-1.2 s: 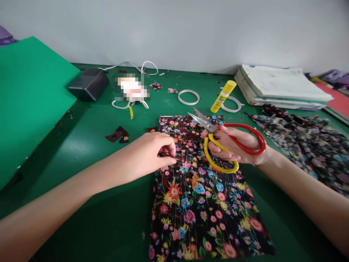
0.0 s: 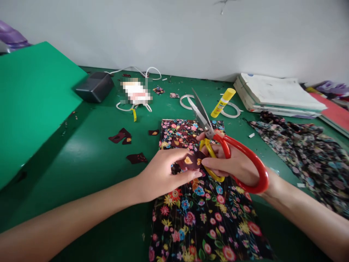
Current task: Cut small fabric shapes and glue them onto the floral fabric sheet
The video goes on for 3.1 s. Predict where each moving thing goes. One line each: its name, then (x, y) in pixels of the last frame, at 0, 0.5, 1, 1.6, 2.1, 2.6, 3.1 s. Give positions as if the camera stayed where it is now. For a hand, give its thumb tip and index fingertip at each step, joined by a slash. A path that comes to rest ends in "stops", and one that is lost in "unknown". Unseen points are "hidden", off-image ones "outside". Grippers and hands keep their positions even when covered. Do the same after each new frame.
red and yellow scissors: (215, 138) (213, 141) (212, 144) (211, 144) (212, 144) (212, 145) (214, 142)
maroon fabric scrap with orange motifs: (190, 162) (191, 159) (191, 163) (197, 177) (195, 175) (197, 183) (202, 175)
left hand: (202, 171)/(193, 170) (193, 162)/(193, 172) (197, 169)/(193, 177) (197, 175)/(185, 183) (197, 170)/(190, 177) (200, 174)/(196, 181) (198, 173)/(197, 168)
right hand: (199, 160)/(198, 142) (197, 163)/(194, 145) (198, 167)/(194, 148) (198, 169)/(192, 145) (200, 166)/(192, 145) (201, 168)/(193, 147) (202, 164)/(194, 145)

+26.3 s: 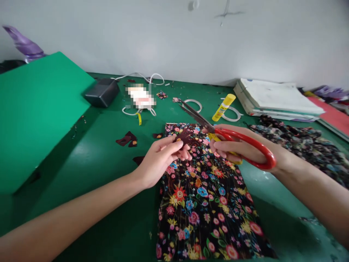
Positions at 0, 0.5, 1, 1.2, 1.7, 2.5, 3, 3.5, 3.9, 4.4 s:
red and yellow scissors: (216, 132) (208, 136) (207, 137) (205, 141) (205, 142) (206, 141) (207, 139) (210, 135) (207, 142) (203, 145)
maroon fabric scrap with orange motifs: (185, 137) (204, 164) (234, 209) hidden hidden hidden hidden hidden hidden hidden
right hand: (212, 149)/(220, 150) (203, 145)/(205, 146) (203, 146)/(201, 143) (200, 154)/(195, 140) (199, 154)/(195, 143) (200, 153)/(200, 147) (200, 152)/(199, 144) (200, 153)/(199, 140) (198, 164)/(193, 147) (201, 172)/(198, 155)

